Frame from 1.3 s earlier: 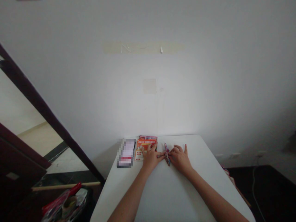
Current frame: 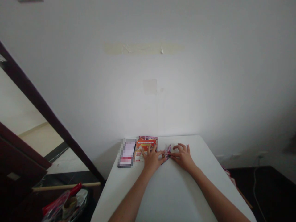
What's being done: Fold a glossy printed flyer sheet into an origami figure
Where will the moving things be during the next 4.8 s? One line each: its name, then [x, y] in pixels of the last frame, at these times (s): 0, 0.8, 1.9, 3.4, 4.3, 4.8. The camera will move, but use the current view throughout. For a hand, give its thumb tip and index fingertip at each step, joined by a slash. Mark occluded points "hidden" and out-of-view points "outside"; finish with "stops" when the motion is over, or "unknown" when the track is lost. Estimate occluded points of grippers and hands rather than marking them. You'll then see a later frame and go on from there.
right hand: [172, 157]/[169, 155] [173, 154]/[170, 150] [173, 150]/[171, 145] [171, 155]/[170, 150] [170, 158]/[169, 152] [168, 165]/[170, 151]

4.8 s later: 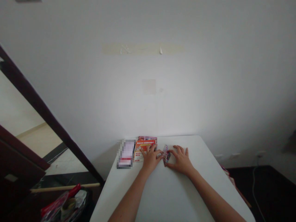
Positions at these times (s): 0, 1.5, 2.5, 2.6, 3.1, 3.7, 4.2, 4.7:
left hand: [163, 157]/[163, 153] [159, 152]/[160, 151] [160, 152]/[160, 145] [160, 152]/[161, 146] [163, 154]/[163, 152] [165, 157]/[164, 150] stops
right hand: [167, 165]/[169, 151] [170, 157]/[170, 156] [172, 154]/[173, 155] [172, 155]/[172, 155] [170, 156]/[170, 155] stops

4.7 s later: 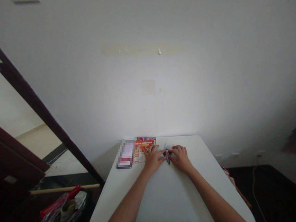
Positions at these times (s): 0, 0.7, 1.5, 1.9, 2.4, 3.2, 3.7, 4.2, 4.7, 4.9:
right hand: [170, 157]/[169, 152] [170, 157]/[168, 152] [173, 151]/[172, 153] [174, 156]/[169, 154] [173, 159]/[170, 157] [171, 160]/[170, 158] [171, 158]/[170, 158] [171, 155]/[170, 155] [172, 153]/[170, 153] [172, 155]/[169, 152]

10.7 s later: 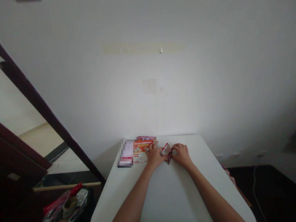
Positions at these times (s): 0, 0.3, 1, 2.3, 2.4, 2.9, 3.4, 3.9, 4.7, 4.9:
right hand: [171, 155]/[171, 151] [171, 154]/[171, 151] [171, 152]/[170, 151] [174, 151]/[172, 152] [174, 151]/[172, 152] [172, 151]/[171, 151] stops

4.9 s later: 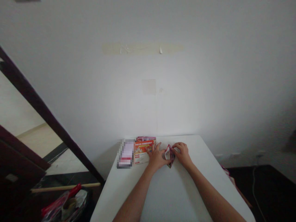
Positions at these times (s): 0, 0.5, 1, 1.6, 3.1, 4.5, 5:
left hand: [172, 163]/[167, 152] [172, 163]/[168, 153] [172, 163]/[168, 154] [173, 163]/[168, 154] [172, 162]/[168, 153] [163, 153]/[163, 150] [164, 153]/[164, 151]

